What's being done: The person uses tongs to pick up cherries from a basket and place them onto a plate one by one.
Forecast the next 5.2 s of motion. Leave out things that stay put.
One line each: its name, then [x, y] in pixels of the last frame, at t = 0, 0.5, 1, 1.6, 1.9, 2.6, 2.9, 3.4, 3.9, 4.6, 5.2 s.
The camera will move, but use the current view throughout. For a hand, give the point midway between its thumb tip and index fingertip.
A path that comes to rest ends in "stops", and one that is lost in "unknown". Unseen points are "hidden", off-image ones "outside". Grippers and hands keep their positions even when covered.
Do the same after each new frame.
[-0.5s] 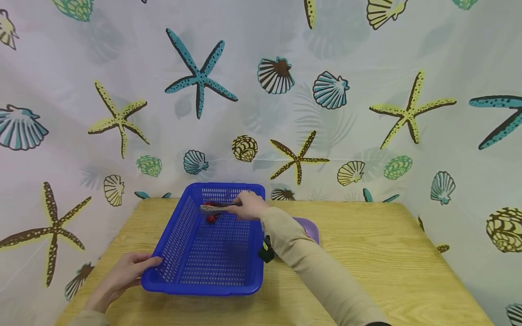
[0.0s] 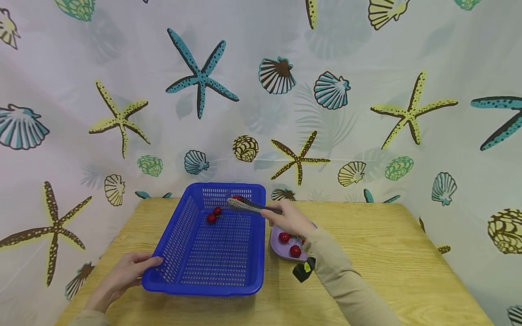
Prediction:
metal tongs: [253, 207] [296, 219] [316, 237] [308, 248] [307, 246] [307, 244] [308, 244] [307, 240] [296, 224] [266, 204] [244, 201]
red cherry: [238, 199] [279, 207] [300, 222] [284, 237] [282, 244] stops
right hand: [264, 213] [302, 221] [320, 238] [312, 248] [312, 247] [313, 246] [314, 244] [313, 239] [303, 223] [273, 207] [254, 203]

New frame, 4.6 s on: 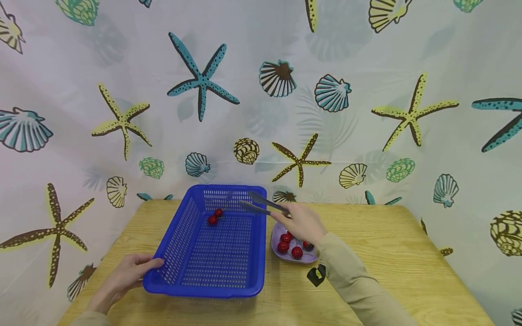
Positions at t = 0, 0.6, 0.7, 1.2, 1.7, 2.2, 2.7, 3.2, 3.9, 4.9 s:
metal tongs: [266, 206] [245, 204] [241, 204] [230, 203] [224, 211] [218, 215] [217, 218] [217, 218] [220, 212] [240, 204]
red cherry: [212, 220] [212, 220] [212, 220] [212, 220] [212, 220] [212, 220] [212, 220] [213, 220] [210, 213] [221, 201]
right hand: [273, 209] [254, 206] [250, 203] [240, 203] [233, 204] [228, 212] [226, 212] [226, 212] [228, 209] [247, 204]

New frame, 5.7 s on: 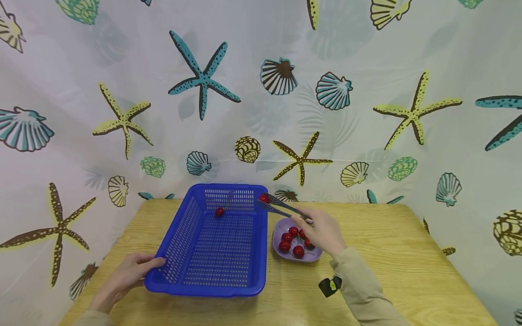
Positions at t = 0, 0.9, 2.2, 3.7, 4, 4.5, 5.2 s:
metal tongs: [284, 209] [331, 237] [330, 246] [327, 239] [321, 233] [305, 219] [277, 207]
red cherry: [264, 198] [310, 225] [298, 242] stops
right hand: [293, 210] [336, 239] [338, 249] [333, 242] [327, 234] [313, 220] [283, 212]

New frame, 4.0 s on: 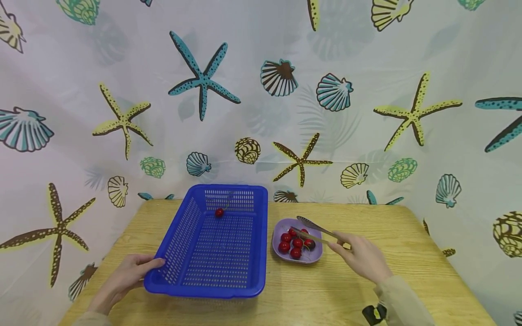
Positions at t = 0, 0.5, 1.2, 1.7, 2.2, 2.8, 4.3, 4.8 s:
metal tongs: [321, 235] [305, 220] [276, 208] [255, 208] [244, 208] [232, 212] [224, 213] [228, 208]
right hand: [327, 235] [313, 221] [283, 213] [266, 213] [255, 210] [242, 203] [230, 206] [236, 204]

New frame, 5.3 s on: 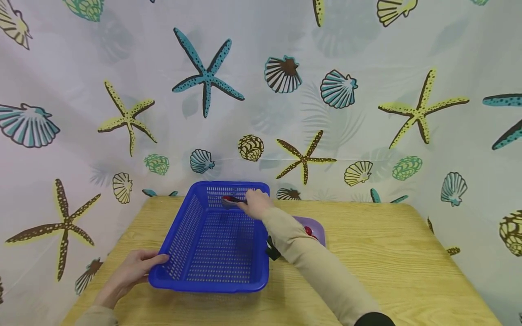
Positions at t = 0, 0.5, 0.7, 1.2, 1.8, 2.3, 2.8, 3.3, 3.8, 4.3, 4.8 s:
metal tongs: [236, 203] [245, 204] [253, 206] [298, 219] [333, 238] [333, 245] [335, 242] [337, 242] [358, 246] [361, 252] [362, 258]
red cherry: [228, 198] [231, 198] [237, 199] [281, 206] [314, 225] [311, 245] stops
right hand: [246, 204] [255, 208] [263, 210] [303, 222] [337, 241] [341, 248] [343, 245] [345, 245] [361, 250] [364, 255] [365, 267]

